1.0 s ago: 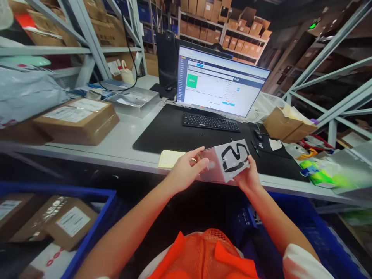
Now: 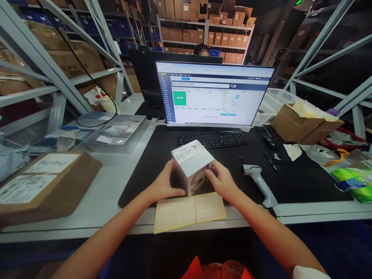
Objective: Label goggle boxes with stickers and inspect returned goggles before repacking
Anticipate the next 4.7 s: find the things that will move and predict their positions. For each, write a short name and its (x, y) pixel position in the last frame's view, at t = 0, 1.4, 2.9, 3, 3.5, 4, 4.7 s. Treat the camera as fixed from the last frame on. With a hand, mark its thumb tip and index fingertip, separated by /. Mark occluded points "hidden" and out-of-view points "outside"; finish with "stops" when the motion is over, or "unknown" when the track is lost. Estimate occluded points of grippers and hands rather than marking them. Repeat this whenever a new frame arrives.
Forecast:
silver goggle box: (193, 167) (187, 156) stops
left hand: (186, 190)/(180, 156) (199, 228)/(208, 215) (216, 222)/(220, 209) (216, 221)/(220, 210) (216, 222)/(220, 209) (216, 224)/(218, 210) (216, 225)/(217, 210)
right hand: (205, 169)/(203, 155) (224, 204)/(224, 209) (223, 205)/(225, 212) (224, 206)/(225, 213) (224, 206)/(224, 211) (232, 201)/(231, 205) (195, 148)/(200, 153)

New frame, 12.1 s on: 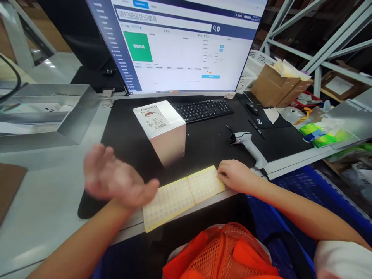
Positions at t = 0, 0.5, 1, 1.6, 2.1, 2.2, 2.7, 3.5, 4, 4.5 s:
left hand: (164, 176)/(106, 158) (192, 200)/(200, 186) (192, 201)/(200, 188) (191, 203)/(201, 189) (191, 204)/(200, 190) (191, 204)/(200, 190) (191, 205)/(200, 190) (192, 206)/(200, 191) (192, 205)/(200, 191) (194, 208)/(201, 191)
right hand: (219, 175)/(220, 178) (220, 174)/(220, 178) (220, 174)/(222, 178) (220, 176)/(223, 181) (219, 174)/(223, 180) (219, 176)/(222, 180) (219, 175)/(222, 178) (219, 176)/(223, 180) (222, 176)/(223, 180) (215, 139)/(214, 143)

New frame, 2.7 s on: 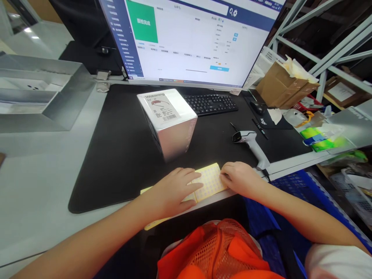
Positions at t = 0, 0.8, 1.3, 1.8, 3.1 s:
right hand: (222, 173)/(224, 177) (222, 174)/(225, 179) (225, 174)/(226, 179) (227, 136)/(225, 141) (186, 128)/(174, 105)

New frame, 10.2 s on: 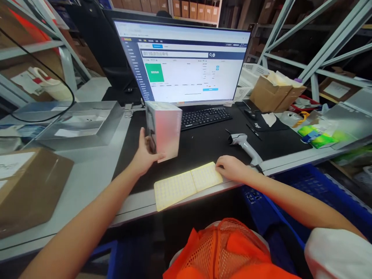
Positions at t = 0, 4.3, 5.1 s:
silver goggle box: (164, 131) hidden (170, 139)
right hand: (218, 168)/(217, 171) (192, 125)/(194, 130) (166, 120)/(171, 126)

